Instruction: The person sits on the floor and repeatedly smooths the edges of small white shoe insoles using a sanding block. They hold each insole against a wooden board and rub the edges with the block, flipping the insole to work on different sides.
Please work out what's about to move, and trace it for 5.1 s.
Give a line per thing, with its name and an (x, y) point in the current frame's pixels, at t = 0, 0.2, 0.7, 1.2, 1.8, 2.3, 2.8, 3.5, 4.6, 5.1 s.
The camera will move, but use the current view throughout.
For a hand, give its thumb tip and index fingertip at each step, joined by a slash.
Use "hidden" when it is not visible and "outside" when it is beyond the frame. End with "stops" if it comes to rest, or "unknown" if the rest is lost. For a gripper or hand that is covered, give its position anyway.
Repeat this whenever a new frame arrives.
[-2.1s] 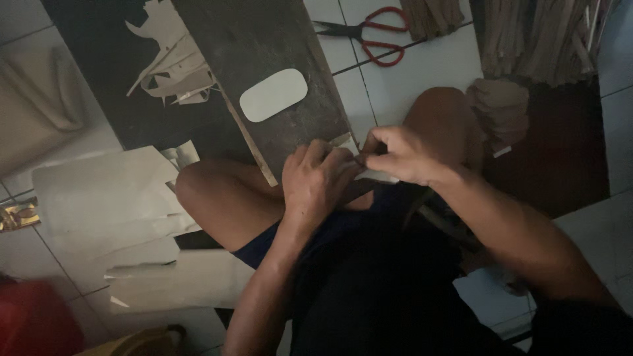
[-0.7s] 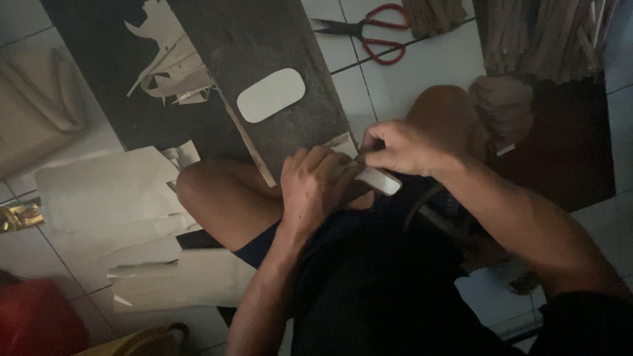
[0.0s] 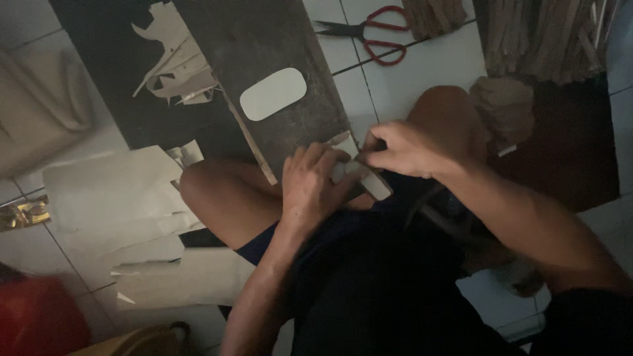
white oval insole with folded brown edge: (368, 178) (366, 179) (366, 180) (363, 182) (355, 182) (353, 185) (352, 185) (351, 186) (353, 177) (356, 174)

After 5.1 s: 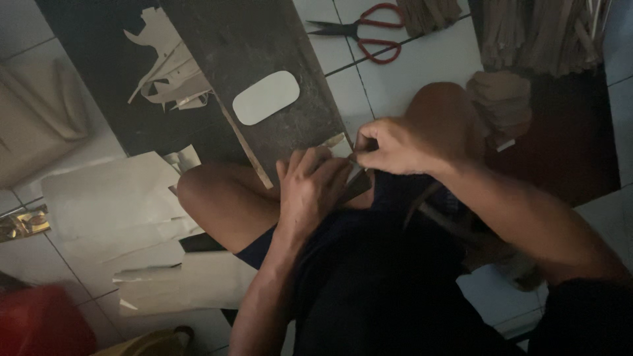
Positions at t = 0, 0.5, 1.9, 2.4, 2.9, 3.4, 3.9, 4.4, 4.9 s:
white oval insole with folded brown edge: (352, 173) (353, 172) (358, 170) (347, 165) (347, 169) (347, 159) stops
dark metal hammer: (426, 208) (426, 208) (435, 204) (423, 178) (374, 170) (387, 159) (372, 151) (381, 158) (380, 166)
left hand: (344, 172)/(342, 163) (343, 179)/(347, 164) (346, 189)/(352, 170) (354, 184)/(337, 170) (352, 182)/(338, 177) (351, 185)/(348, 174) (352, 188)/(349, 173) stops
right hand: (361, 158)/(366, 154) (359, 157)/(363, 150) (420, 216)/(435, 192) (408, 195)/(413, 186) (359, 174)/(364, 153) (369, 165)/(377, 142) (364, 165)/(369, 151) (371, 169)/(375, 156) (372, 173)/(379, 157)

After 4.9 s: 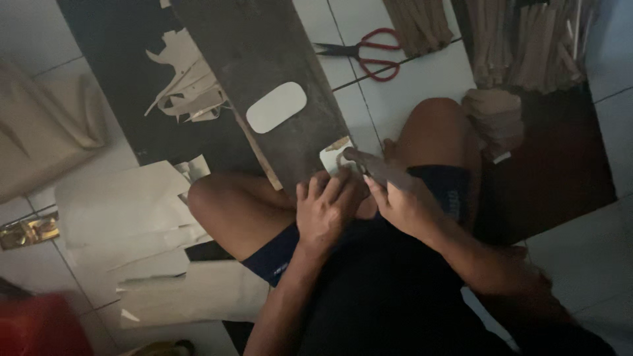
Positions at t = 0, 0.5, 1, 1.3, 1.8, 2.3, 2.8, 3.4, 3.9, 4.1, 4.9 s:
white oval insole with folded brown edge: (349, 166) (351, 166) (355, 195) (400, 186) (489, 170) hidden hidden hidden hidden hidden hidden
white oval insole: (276, 107) (276, 107) (276, 107) (276, 107) (276, 107) (295, 129) (327, 147) (366, 170) (351, 178) (352, 178) (373, 169)
dark metal hammer: (380, 172) (383, 179) (429, 219) (431, 221) (435, 227) stops
left hand: (355, 194)/(355, 180) (358, 194)/(354, 179) (364, 199)/(365, 180) (392, 188)/(392, 177) (340, 198)/(335, 186) (283, 145)/(271, 114) (279, 198)/(291, 164) (345, 176)/(348, 154) (340, 183)/(339, 168) (339, 186)/(344, 172) (356, 182)/(362, 169)
right hand: (373, 178)/(378, 163) (375, 186)/(380, 174) (427, 235)/(432, 215) (419, 199)/(414, 183) (486, 178)/(503, 176) (494, 267)/(501, 273) (499, 256)/(506, 264) (381, 173)/(375, 155) (363, 170)/(352, 160) (364, 170)/(356, 165) (364, 155)/(364, 159)

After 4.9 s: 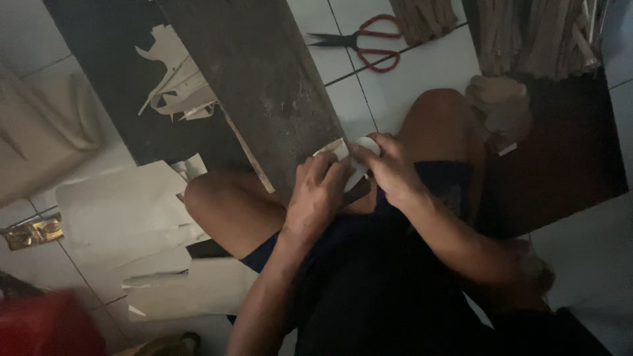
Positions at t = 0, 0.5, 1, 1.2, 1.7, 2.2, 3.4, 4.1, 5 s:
white oval insole: (360, 162) (368, 154) (364, 173) (365, 174) (366, 175) (367, 175) (371, 175) (369, 177) (369, 182)
left hand: (343, 175)/(349, 162) (357, 169)/(358, 158) (350, 175)/(343, 163) (348, 178)/(346, 167) (348, 174)/(345, 161) (349, 172)/(342, 160) (348, 168)/(340, 162) (351, 167)/(342, 165) (349, 172)/(344, 163)
right hand: (354, 147)/(355, 151) (365, 135)/(363, 141) (361, 160)/(358, 153) (356, 163)/(359, 159) (358, 164)/(361, 162) (364, 163)/(364, 159) (356, 159)/(360, 158) (359, 159)/(360, 159) (367, 163)/(366, 160)

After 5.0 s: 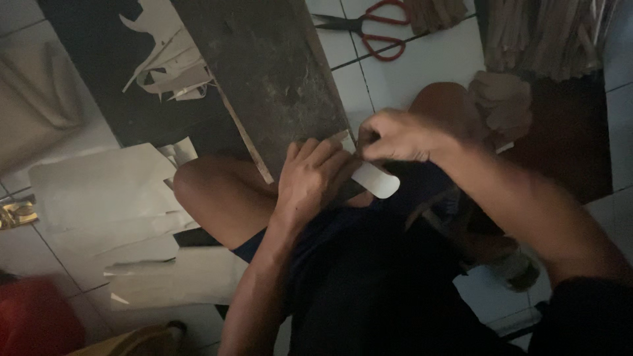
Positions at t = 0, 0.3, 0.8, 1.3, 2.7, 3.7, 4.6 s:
white oval insole: (370, 177) (368, 177) (366, 179) (358, 178) (356, 178) (351, 178) (345, 184)
right hand: (368, 157)/(367, 154) (359, 156)/(360, 156) (361, 151)/(361, 152) (356, 148)/(363, 150) (356, 150)/(361, 151) (357, 151)/(361, 150) (353, 155)/(359, 155)

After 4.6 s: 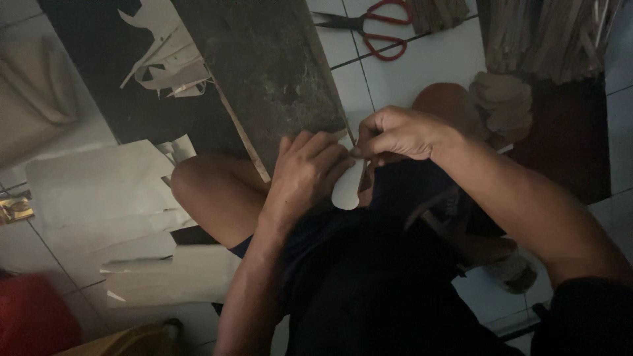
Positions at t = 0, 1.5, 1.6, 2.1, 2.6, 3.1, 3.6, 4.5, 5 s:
white oval insole: (347, 183) (347, 183) (347, 180) (350, 174) (354, 172) (355, 169) (357, 166) (361, 157) (351, 161)
left hand: (349, 161)/(344, 154) (344, 168)/(345, 157) (347, 169)/(344, 155) (343, 173)/(347, 159) (339, 181)/(347, 161) (343, 184)/(348, 168) (348, 170)/(351, 152) (354, 174)/(357, 156) (340, 188)/(344, 161)
right hand: (355, 154)/(361, 154) (367, 159)/(369, 155) (370, 158)/(372, 155) (367, 158)/(368, 154) (362, 156)/(368, 153) (357, 149)/(362, 149) (353, 136)/(355, 142) (358, 121)/(357, 129) (432, 213)/(446, 200)

